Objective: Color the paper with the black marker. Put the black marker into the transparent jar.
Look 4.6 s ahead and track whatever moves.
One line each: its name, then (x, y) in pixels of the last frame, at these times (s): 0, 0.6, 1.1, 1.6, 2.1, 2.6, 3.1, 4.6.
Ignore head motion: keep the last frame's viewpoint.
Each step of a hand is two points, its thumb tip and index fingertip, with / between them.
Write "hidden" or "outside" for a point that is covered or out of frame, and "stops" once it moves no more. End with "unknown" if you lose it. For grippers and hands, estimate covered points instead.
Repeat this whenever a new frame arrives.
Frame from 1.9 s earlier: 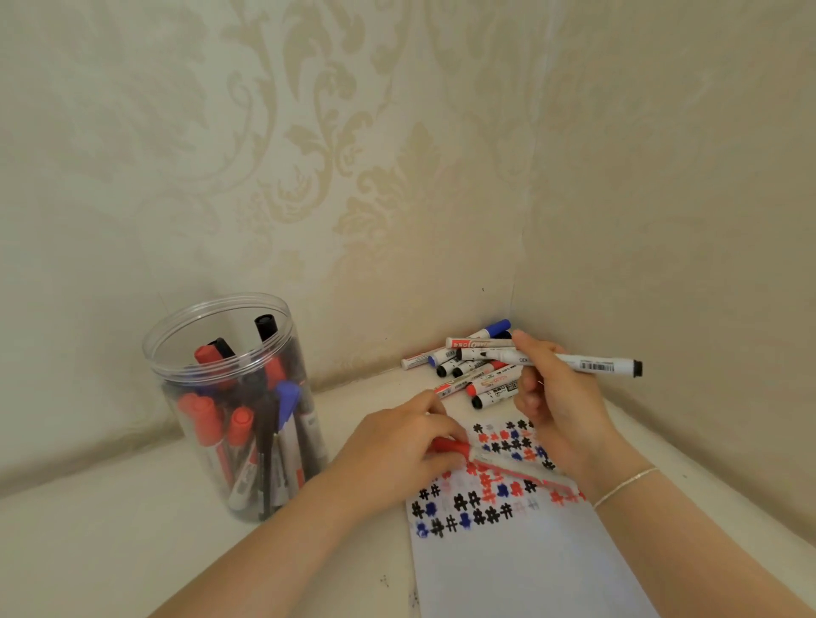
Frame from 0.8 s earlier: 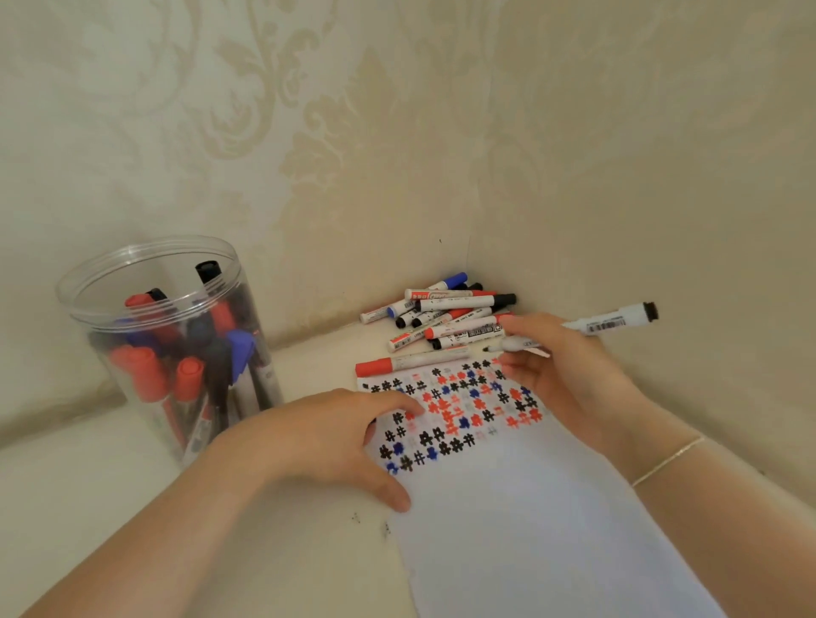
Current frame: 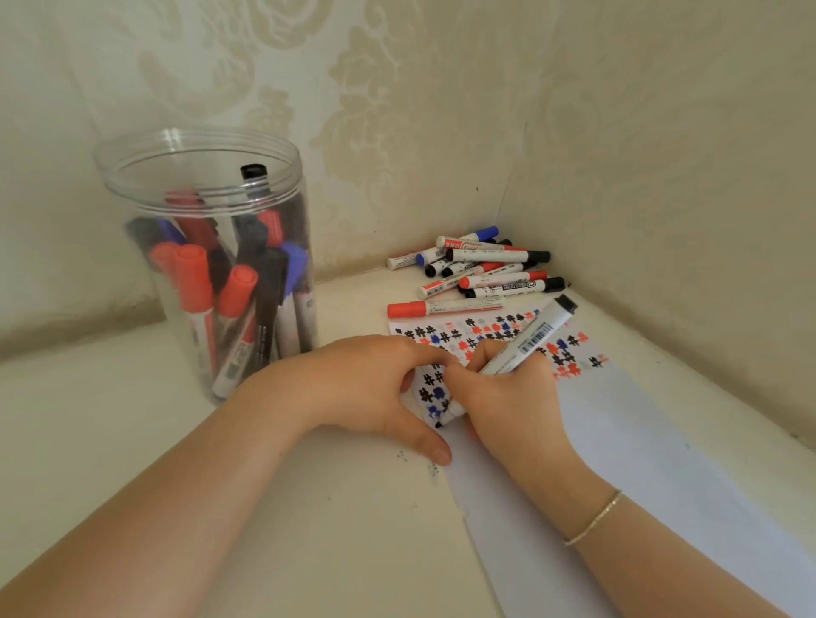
white marker with black cap: (507, 361) (516, 356) (507, 353) (540, 346) (516, 354) (489, 338) (447, 364) (197, 110)
left hand: (460, 452)/(472, 358) (460, 451)/(472, 365) (459, 453)/(467, 368) (436, 340)/(436, 308) (444, 364)/(442, 335) (446, 334)/(446, 332) (425, 312)/(390, 340) (424, 336)/(435, 307)
right hand: (452, 371)/(475, 384) (456, 368)/(471, 381) (454, 368)/(483, 383) (509, 315)/(503, 320) (499, 331)/(500, 341) (491, 312)/(471, 319) (457, 327)/(464, 366) (174, 136)/outside

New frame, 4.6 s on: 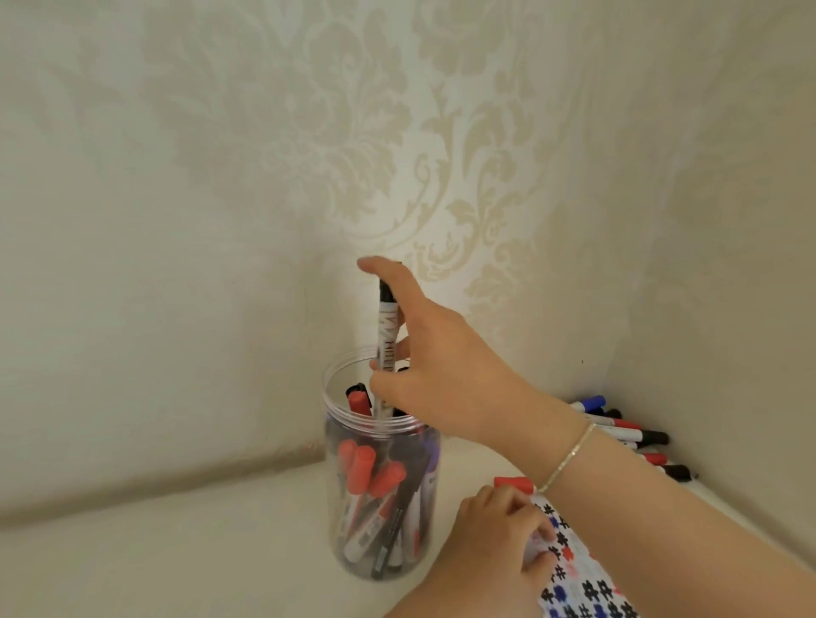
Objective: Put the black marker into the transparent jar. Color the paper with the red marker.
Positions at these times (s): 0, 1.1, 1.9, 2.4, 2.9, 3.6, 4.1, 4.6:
white marker with black cap: (386, 347) (378, 445) (378, 445) (378, 445) (378, 445) hidden hidden hidden
red-capped marker with red label: (532, 486) (532, 486) (571, 498) (583, 483) (597, 485) (670, 549) (650, 560) (648, 560)
left hand: (549, 556)/(548, 497) (559, 541)/(557, 518) (568, 517)/(558, 472) (584, 518)/(569, 516) (591, 511)/(565, 566) (551, 534)/(543, 517) (551, 533)/(534, 506) (551, 534)/(535, 508)
right hand: (372, 369)/(347, 255) (431, 299)/(424, 305) (565, 505)/(546, 485) (523, 476)/(537, 499) (540, 491)/(556, 523) (574, 539)/(595, 548) (583, 561)/(604, 585) (581, 563)/(609, 592)

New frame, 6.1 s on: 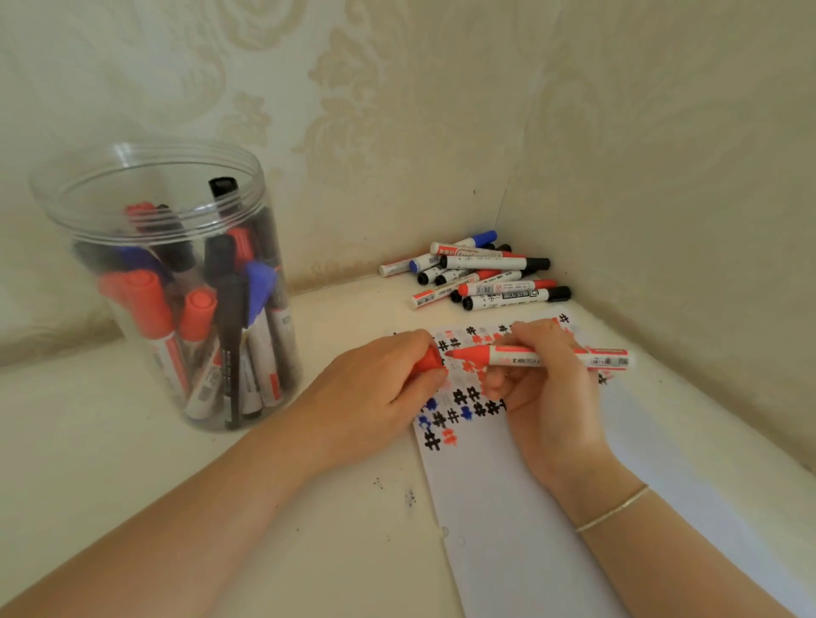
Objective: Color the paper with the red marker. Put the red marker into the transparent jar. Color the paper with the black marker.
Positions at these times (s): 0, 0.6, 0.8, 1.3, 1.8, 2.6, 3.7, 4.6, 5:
red-capped marker with red label: (535, 358) (507, 356) (496, 356) (466, 363) (438, 357) (88, 8) (214, 217) stops
white marker with black cap: (493, 262) (493, 262) (493, 262) (493, 262) (493, 262) hidden hidden (458, 160) (412, 263)
left hand: (449, 367)/(434, 375) (460, 387)/(449, 394) (466, 372)/(476, 365) (438, 327)/(419, 398) (414, 320)/(411, 378) (443, 372)/(434, 336) (454, 370)/(439, 329) (455, 369)/(435, 318) (418, 302)/(430, 288)
right hand: (510, 323)/(510, 346) (476, 329)/(485, 351) (475, 331)/(466, 347) (496, 338)/(475, 331) (446, 348)/(436, 330) (112, 5)/outside (335, 74)/(319, 75) (444, 132)/(464, 126) (378, 270)/(406, 261)

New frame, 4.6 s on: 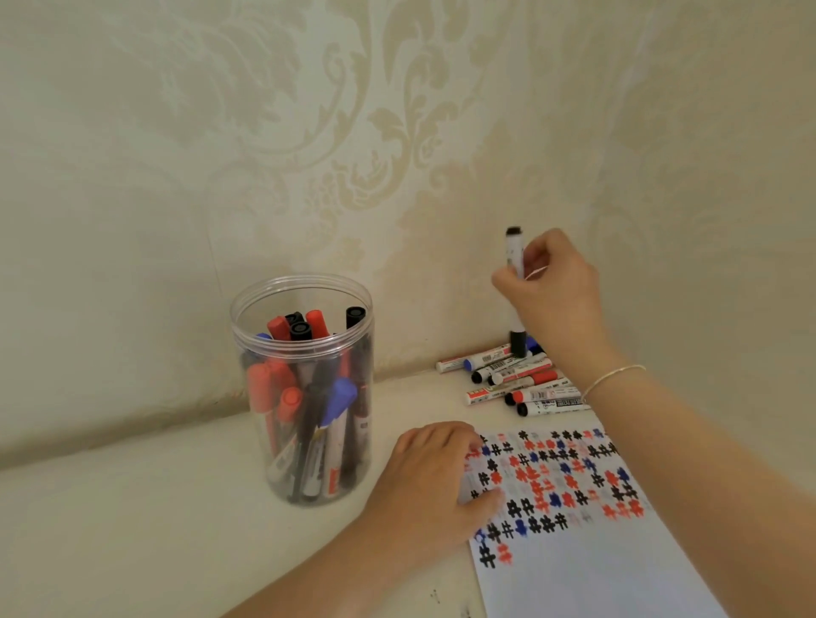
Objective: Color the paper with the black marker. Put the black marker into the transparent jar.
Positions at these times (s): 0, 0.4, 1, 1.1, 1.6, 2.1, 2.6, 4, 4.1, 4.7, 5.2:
white marker with black cap: (516, 292) (475, 384) (585, 356) (600, 385) (576, 465) (576, 465) (573, 463) (596, 469) (574, 469) (529, 462) (517, 434)
left hand: (511, 481)/(491, 424) (479, 416)/(491, 403) (501, 463)/(473, 418) (477, 449)/(475, 426) (491, 469)/(476, 444) (488, 470)/(476, 446) (489, 470)/(475, 445) (509, 489)/(500, 470) (511, 491)/(505, 473) (504, 450)/(503, 467) (524, 411)/(502, 399)
right hand: (504, 265)/(521, 259) (444, 383)/(469, 377) (542, 339)/(539, 358) (549, 372)/(544, 379) (515, 480)/(542, 499) (513, 485)/(536, 500) (508, 479)/(536, 500) (571, 445)/(584, 465) (567, 444)/(580, 467) (559, 436)/(543, 471) (566, 416)/(538, 467)

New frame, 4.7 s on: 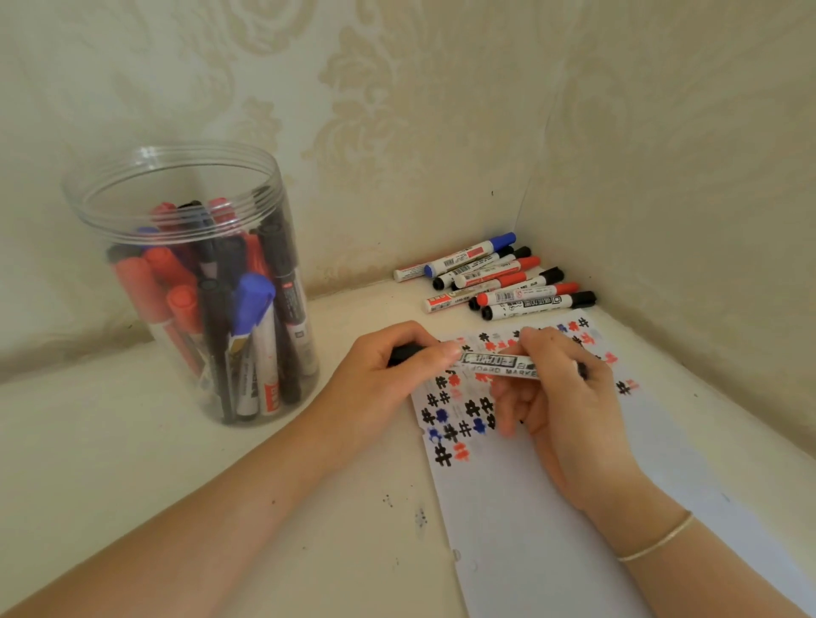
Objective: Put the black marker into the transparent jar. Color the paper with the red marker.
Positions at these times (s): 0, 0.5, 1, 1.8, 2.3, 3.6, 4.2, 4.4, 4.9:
white marker with black cap: (491, 363) (483, 330) hidden (212, 198) (242, 226) (269, 307) stops
white marker with red cap and red end: (527, 294) (527, 294) (546, 292) (394, 215) (397, 233) (591, 228) (548, 370) stops
left hand: (460, 348)/(459, 367) (477, 299)/(452, 285) unknown
right hand: (522, 331)/(504, 369) (528, 303)/(497, 364) (499, 298)/(482, 274) (364, 175)/(366, 151) (393, 165)/(409, 158) (522, 208)/(513, 248) (489, 382)/(514, 399) (487, 387)/(508, 405) (491, 388)/(515, 405)

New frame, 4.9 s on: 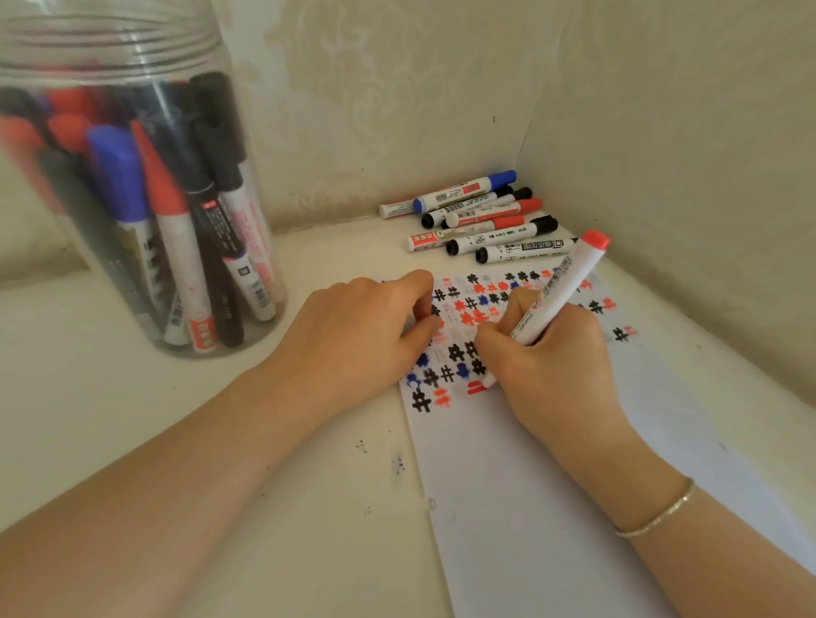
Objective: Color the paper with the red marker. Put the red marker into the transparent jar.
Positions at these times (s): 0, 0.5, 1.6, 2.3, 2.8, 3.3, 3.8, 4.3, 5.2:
white marker with red cap and red end: (544, 310) (546, 309) (553, 311) (486, 318) (457, 329) outside outside (143, 90) hidden
red-capped marker with red label: (495, 212) (495, 212) (495, 212) (495, 212) (495, 212) (496, 213) (496, 215) (425, 183) (497, 210)
left hand: (445, 310)/(424, 311) (444, 311)/(425, 312) (465, 331)/(489, 229) (472, 270)/(482, 308) (438, 256)/(413, 330) unknown
right hand: (481, 332)/(507, 349) (477, 322)/(502, 344) (531, 273)/(539, 297) (510, 280)/(507, 292) (433, 311)/(442, 334) outside (439, 230)/(412, 197) (371, 214)/(368, 172) (435, 168)/(477, 186)

